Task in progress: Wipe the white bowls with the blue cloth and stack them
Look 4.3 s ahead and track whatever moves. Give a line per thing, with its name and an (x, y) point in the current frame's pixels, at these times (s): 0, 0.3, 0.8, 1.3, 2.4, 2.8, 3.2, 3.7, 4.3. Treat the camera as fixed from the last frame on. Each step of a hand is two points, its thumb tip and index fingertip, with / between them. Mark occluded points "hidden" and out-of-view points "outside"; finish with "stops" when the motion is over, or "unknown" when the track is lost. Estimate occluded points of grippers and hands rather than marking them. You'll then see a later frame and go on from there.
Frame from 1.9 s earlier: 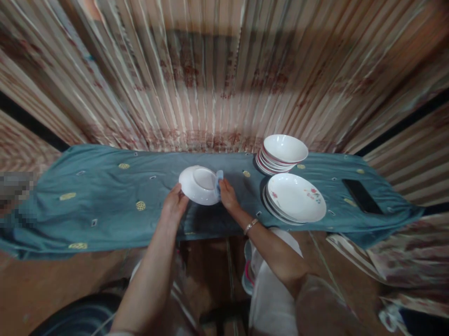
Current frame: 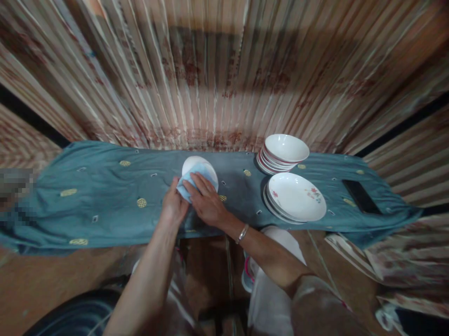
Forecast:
blue cloth: (194, 180) (195, 178) (203, 172) (207, 173) (205, 198) (204, 189) (203, 181) (208, 172) (214, 176)
left hand: (178, 177)/(184, 173) (189, 177)/(189, 177) (190, 178)/(189, 180) (190, 178)/(189, 180) (189, 174)/(186, 180) (190, 176)/(188, 179) stops
right hand: (190, 198)/(183, 183) (192, 187)/(189, 169) (200, 177)/(201, 163) (207, 181)/(207, 170) (206, 202)/(202, 185) (203, 198)/(198, 180) (204, 185)/(201, 169) (209, 175)/(207, 162) (214, 180)/(213, 172)

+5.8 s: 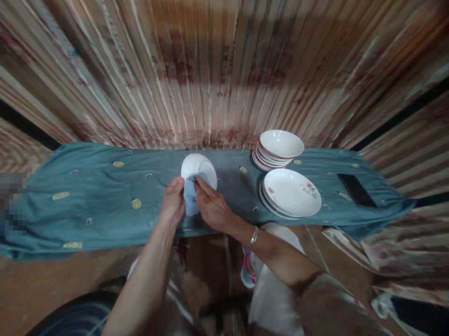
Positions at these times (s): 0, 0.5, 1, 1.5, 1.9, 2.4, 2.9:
blue cloth: (192, 192) (195, 176) (203, 163) (205, 165) (209, 171) (210, 173) (200, 172)
left hand: (188, 177)/(185, 180) (189, 178)/(190, 177) (190, 179)/(191, 177) (190, 179)/(190, 178) (190, 178)/(189, 179) (189, 177)/(189, 179) (196, 179)/(196, 181)
right hand: (197, 199)/(188, 183) (198, 176)/(196, 161) (203, 167)/(200, 163) (207, 168)/(203, 165) (212, 172)/(208, 169) (214, 176)/(210, 175) (204, 174)/(201, 165)

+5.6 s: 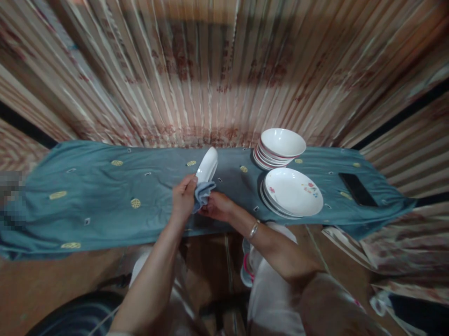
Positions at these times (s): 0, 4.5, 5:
plain white shallow bowl: (206, 170) (216, 186) (216, 186)
blue cloth: (203, 193) (235, 180) (229, 172)
left hand: (199, 177)/(200, 180) (201, 196)/(199, 187) (202, 195)/(200, 186)
right hand: (196, 193)/(201, 197) (238, 184)/(234, 184) (232, 176)/(229, 174)

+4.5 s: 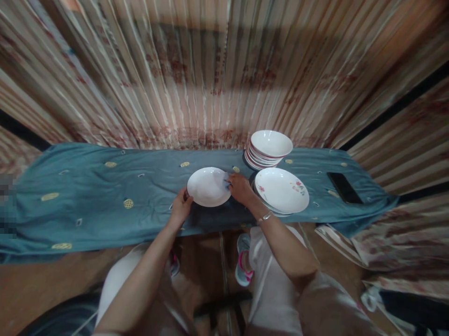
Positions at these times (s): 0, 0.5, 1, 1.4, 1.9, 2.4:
plain white shallow bowl: (209, 187) (209, 187) (210, 187) (214, 178) (276, 179) (281, 185)
blue cloth: (227, 180) (222, 173) (223, 173) (233, 163) (299, 166) (301, 176)
left hand: (194, 197)/(192, 188) (195, 196)/(193, 187) (195, 195)/(192, 188) (193, 187)/(190, 176) (250, 182)/(247, 171) (256, 185)/(260, 178)
right hand: (231, 185)/(227, 185) (225, 177)/(222, 175) (226, 176)/(223, 177) (237, 167)/(233, 168) (304, 171)/(297, 171) (303, 179)/(301, 181)

